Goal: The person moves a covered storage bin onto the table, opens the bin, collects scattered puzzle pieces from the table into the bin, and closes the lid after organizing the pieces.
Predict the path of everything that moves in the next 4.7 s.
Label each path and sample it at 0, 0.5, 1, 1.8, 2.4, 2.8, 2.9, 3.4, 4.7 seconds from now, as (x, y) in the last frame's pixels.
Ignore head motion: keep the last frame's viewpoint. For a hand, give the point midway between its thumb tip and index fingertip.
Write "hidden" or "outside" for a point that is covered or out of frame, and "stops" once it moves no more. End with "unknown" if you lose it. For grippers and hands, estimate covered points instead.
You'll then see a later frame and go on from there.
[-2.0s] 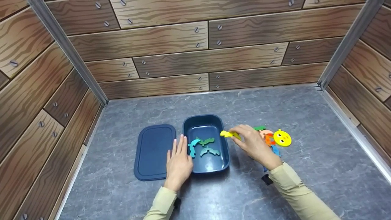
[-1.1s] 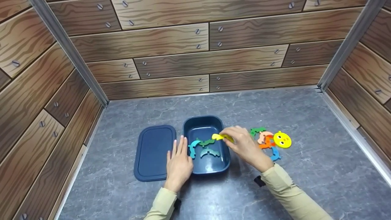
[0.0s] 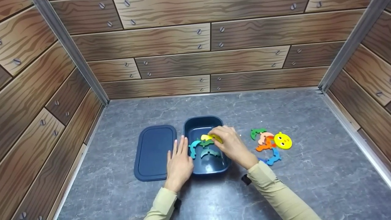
yellow curved puzzle piece: (210, 138) (204, 139) (201, 146) (208, 160) stops
right hand: (214, 140) (210, 141) (206, 143) (221, 137) (236, 135) (244, 133) (245, 133) (252, 133) (256, 137)

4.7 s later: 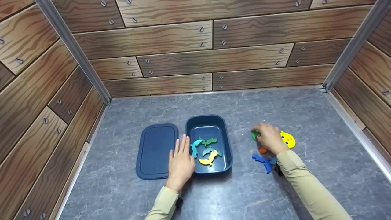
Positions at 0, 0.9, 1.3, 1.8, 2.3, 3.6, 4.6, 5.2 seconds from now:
bright green curved puzzle piece: (255, 134) (250, 135) (246, 134) (241, 130) (235, 129) (216, 132) (207, 142) (205, 146)
right hand: (259, 136) (256, 136) (251, 136) (244, 133) (238, 132) (219, 135) (210, 142) (219, 140)

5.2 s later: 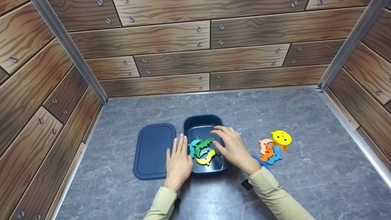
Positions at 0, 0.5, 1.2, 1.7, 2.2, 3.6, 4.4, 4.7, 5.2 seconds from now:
dark blue curved puzzle piece: (261, 162) (261, 162) (261, 162) (261, 162) (261, 162) (257, 161) (253, 155) (252, 153) (247, 147)
right hand: (217, 139) (229, 140) (244, 143) (255, 147) (258, 155) (256, 162) (253, 156) (250, 155) (246, 149)

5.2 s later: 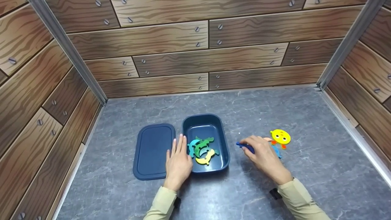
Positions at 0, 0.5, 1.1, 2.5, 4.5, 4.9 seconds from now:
dark blue curved puzzle piece: (246, 146) (241, 141) (231, 136) (205, 135) (198, 153) (198, 153)
right hand: (245, 148) (240, 144) (230, 140) (209, 138) (244, 137) (254, 138)

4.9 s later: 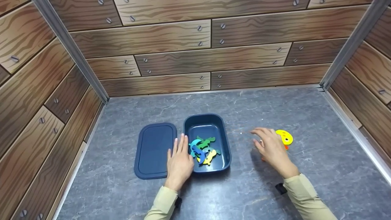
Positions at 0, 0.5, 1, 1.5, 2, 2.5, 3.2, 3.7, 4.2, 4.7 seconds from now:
peach curved puzzle piece: (265, 142) (265, 142) (264, 145) (264, 146) (261, 146) (258, 145) (253, 140) (250, 138) (244, 137) (239, 135)
right hand: (256, 139) (263, 141) (263, 145) (264, 146) (265, 147) (264, 147) (260, 143) (256, 139) (250, 138) (245, 136)

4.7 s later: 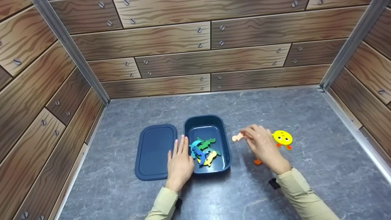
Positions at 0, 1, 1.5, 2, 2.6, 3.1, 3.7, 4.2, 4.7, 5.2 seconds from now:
peach curved puzzle piece: (239, 136) (226, 135) (219, 136) (211, 137) (204, 140) (210, 150) stops
right hand: (245, 137) (233, 135) (227, 135) (219, 136) (213, 140) (213, 140) (220, 140) (231, 141) (245, 143) (256, 148)

